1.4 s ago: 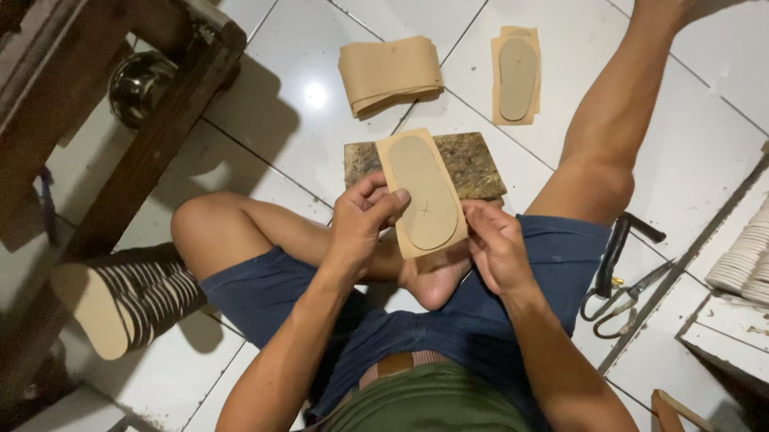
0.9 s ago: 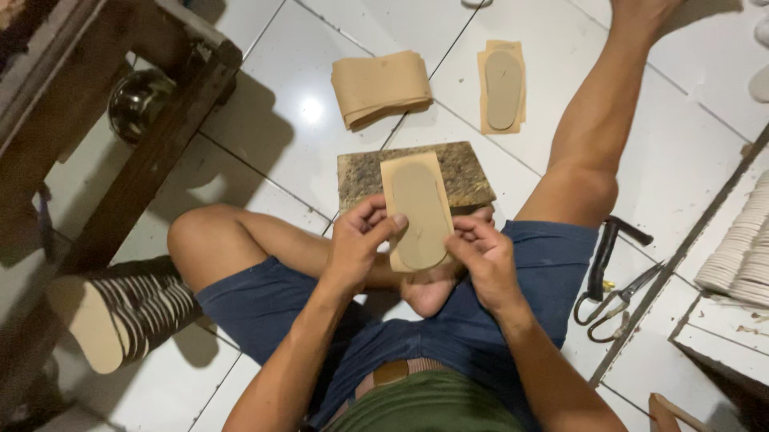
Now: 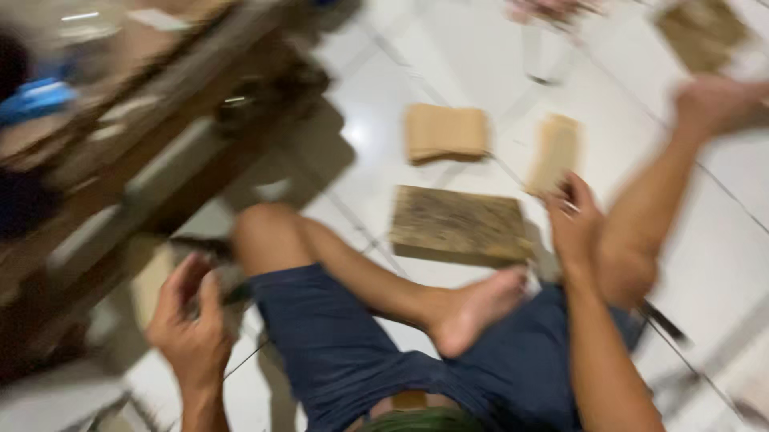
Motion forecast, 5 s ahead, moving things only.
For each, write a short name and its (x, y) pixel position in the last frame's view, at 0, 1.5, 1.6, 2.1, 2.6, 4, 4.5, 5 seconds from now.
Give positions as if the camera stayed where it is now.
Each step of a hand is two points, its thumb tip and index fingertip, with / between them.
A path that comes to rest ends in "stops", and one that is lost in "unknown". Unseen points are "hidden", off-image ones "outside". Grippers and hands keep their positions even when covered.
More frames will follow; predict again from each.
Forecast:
beige foam insole: (149, 283) (374, 275) (371, 279) (384, 275) (411, 243) (428, 252) (443, 232) (453, 226)
pink sheet with tan backing: (446, 128) (442, 123) (442, 122) (443, 123) (443, 122) (459, 215) stops
left hand: (207, 279)/(192, 260) (378, 248)/(382, 231) (377, 251)/(382, 235) (387, 252)/(393, 239) (415, 222)/(419, 205) (407, 231)/(402, 226) (403, 230)/(412, 221) (420, 227)/(415, 238)
right hand: (545, 191)/(567, 168) (449, 144)/(457, 143) (451, 137)/(455, 139) (447, 141)/(449, 141) (451, 144)/(452, 140) (453, 266)/(454, 249) (479, 253)/(477, 240) (482, 248)/(492, 227)

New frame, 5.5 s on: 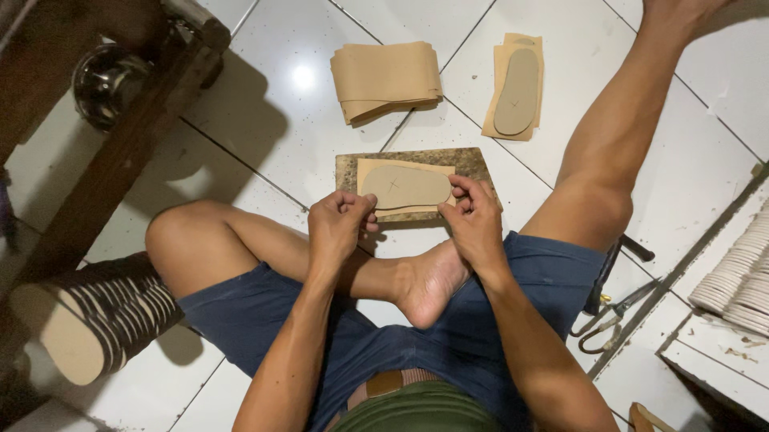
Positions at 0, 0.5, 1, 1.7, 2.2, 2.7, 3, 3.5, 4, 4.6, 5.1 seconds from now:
beige foam insole: (407, 187) (407, 186) hidden hidden hidden hidden hidden hidden (424, 216) (427, 255) (669, 132)
pink sheet with tan backing: (406, 186) (401, 187) (418, 242) (418, 267) (416, 193) (422, 183) (431, 179) (429, 184) (424, 218) (427, 255) (675, 128)
left hand: (371, 196)/(366, 209) (423, 232)/(429, 191) (411, 235)/(416, 219) (394, 226)/(396, 218) (380, 234)/(374, 194) (377, 258)/(385, 223) (373, 256)/(384, 228) (394, 230)/(396, 199) (411, 249)/(413, 231) (408, 235)/(412, 218) (343, 248)/(340, 216)
right hand: (441, 206)/(450, 177) (451, 198)/(456, 172) (450, 211)/(444, 199) (439, 230)/(436, 226) (448, 177)/(453, 165) (338, 235)/(322, 183) (364, 232)/(348, 179) (544, 106)/(488, 89) (448, 228)/(443, 223) (454, 268)/(453, 259) (638, 183)/(634, 180)

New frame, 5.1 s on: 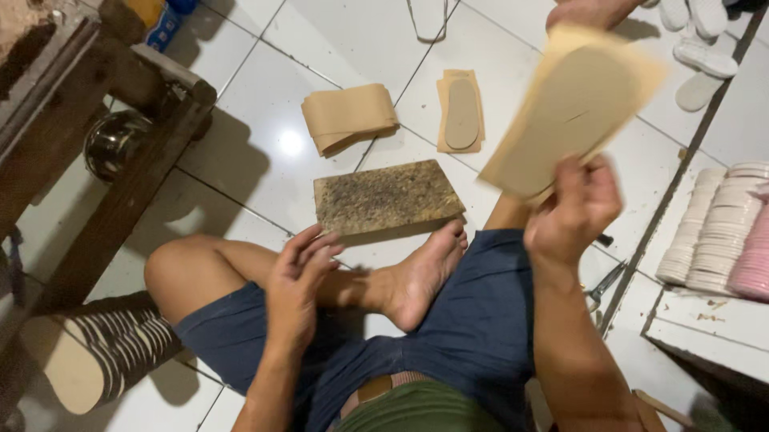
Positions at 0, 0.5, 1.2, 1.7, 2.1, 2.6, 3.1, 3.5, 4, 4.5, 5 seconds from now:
beige foam insole: (570, 120) (460, 111) stops
pink sheet with tan backing: (572, 116) (459, 111) stops
beige foam insole: (63, 364) (63, 364) (63, 364) (38, 351) (206, 303) (323, 240) (311, 233) (385, 212) (380, 208) (376, 206) hidden
pink sheet with tan backing: (350, 113) (350, 113) (350, 113) (341, 108) (338, 105) (350, 140) (363, 199) (361, 197) (361, 197) (364, 200) (362, 222)
left hand: (323, 253)/(319, 228) (257, 274)/(254, 252) (39, 351)/outside (76, 361)/(10, 364) (197, 292)/(176, 267) (317, 210)/(321, 191) (298, 208)/(297, 193) (350, 222)/(349, 231) (352, 223)/(354, 236) (351, 221)/(344, 242) (368, 244)/(369, 241)
right hand: (557, 163)/(554, 162) (535, 146)/(511, 110) outside (361, 134)/(359, 123) (353, 125)/(355, 122) (378, 121)/(374, 120) (388, 221)/(376, 203) (411, 212)/(410, 193) (412, 205)/(415, 188) (404, 213)/(415, 171) (399, 242)/(390, 225)

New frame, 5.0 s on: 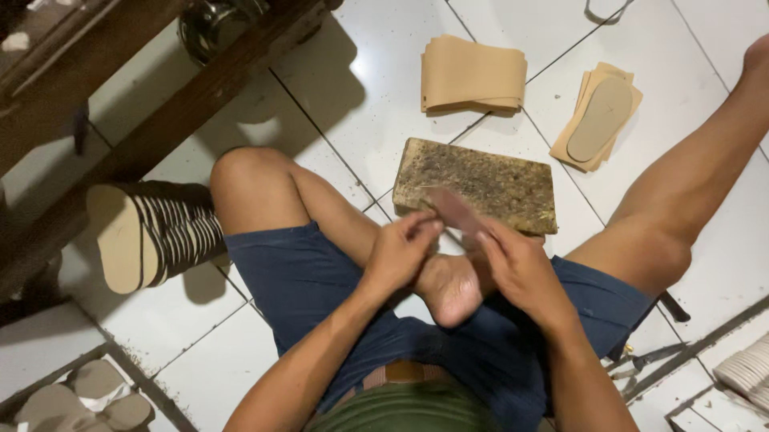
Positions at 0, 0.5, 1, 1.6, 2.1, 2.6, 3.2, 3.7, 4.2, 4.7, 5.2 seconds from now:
beige foam insole: hidden hidden hidden hidden hidden hidden (441, 250) hidden hidden hidden (502, 248)
pink sheet with tan backing: (457, 212) (473, 276) (460, 262) (481, 195) (505, 192) (498, 202) (447, 251) (463, 251) (465, 245) (456, 258) (503, 251)
left hand: (440, 228)/(439, 223) (440, 241)/(444, 239) (434, 209)/(437, 208) (428, 247)/(451, 215) (415, 244)/(446, 216) (446, 230)/(463, 210) (420, 201)/(426, 192) (441, 247)/(446, 241) (433, 245)/(441, 243) (439, 215)/(443, 207) (479, 327)/(501, 306)
right hand: (478, 242)/(474, 219) (499, 247)/(492, 245) (475, 261)/(478, 246) (468, 210)/(494, 174) (441, 222)/(442, 168) (515, 213)/(541, 167) (513, 290)/(453, 259) (517, 264)/(541, 231) (506, 266)/(502, 263) (491, 274)/(489, 272) (526, 266)/(508, 248)

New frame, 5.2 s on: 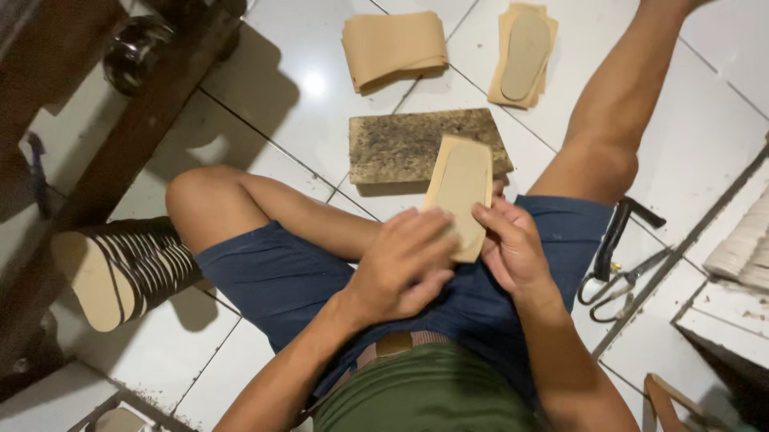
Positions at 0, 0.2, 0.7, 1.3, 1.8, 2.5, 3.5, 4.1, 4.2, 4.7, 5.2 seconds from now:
beige foam insole: (463, 198) (468, 188) (634, 76) (534, 59) stops
pink sheet with tan backing: (461, 198) (467, 186) (637, 71) (532, 59) stops
beige foam insole: (87, 281) (87, 281) (83, 269) (80, 258) (54, 298) (214, 243) (336, 229) (417, 152) (417, 151) (416, 150) (411, 145)
pink sheet with tan backing: (394, 44) (394, 44) (394, 44) (394, 44) (394, 44) (375, 37) (439, 24) (413, 145) stops
left hand: (441, 265)/(451, 236) (355, 226)/(342, 191) (96, 263)/(94, 287) (113, 257)/(70, 267) outside/(3, 271) (191, 227)/(166, 207) (326, 198)/(327, 182) (381, 166)/(374, 176) (381, 162)/(376, 176) (380, 160)/(377, 174) (409, 178)/(395, 178)
right hand: (483, 205)/(463, 193) (488, 205)/(475, 190) (631, 123)/(632, 103) (468, 74)/(482, 42) (391, 63)/(391, 51) (384, 68)/(388, 49) (465, 24)/(459, 12) (459, 171)/(464, 150) (461, 165)/(466, 146) (451, 170)/(460, 149) (441, 173)/(445, 143)

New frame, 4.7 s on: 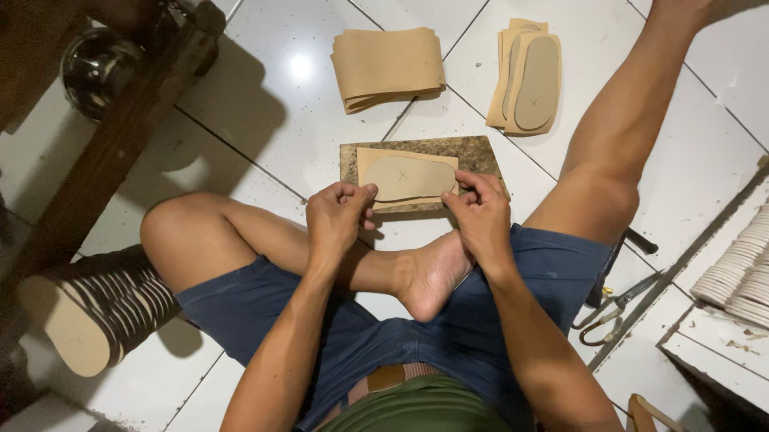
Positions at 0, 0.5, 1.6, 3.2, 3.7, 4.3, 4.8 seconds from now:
beige foam insole: (410, 178) (406, 173) hidden hidden hidden hidden (420, 228)
pink sheet with tan backing: (407, 176) (404, 174) (429, 263) (422, 178) (436, 169) (431, 176) (420, 228)
left hand: (372, 186)/(368, 199) (402, 206)/(387, 203) (396, 225)/(400, 222) (385, 245)/(396, 201) (384, 249)/(396, 213) (398, 221)/(401, 197) (404, 240)/(407, 223)
right hand: (445, 196)/(455, 173) (435, 201)/(440, 171) (452, 224)/(445, 226) outside (384, 235)/(364, 176) (552, 118)/(545, 91) (455, 222)/(453, 218)

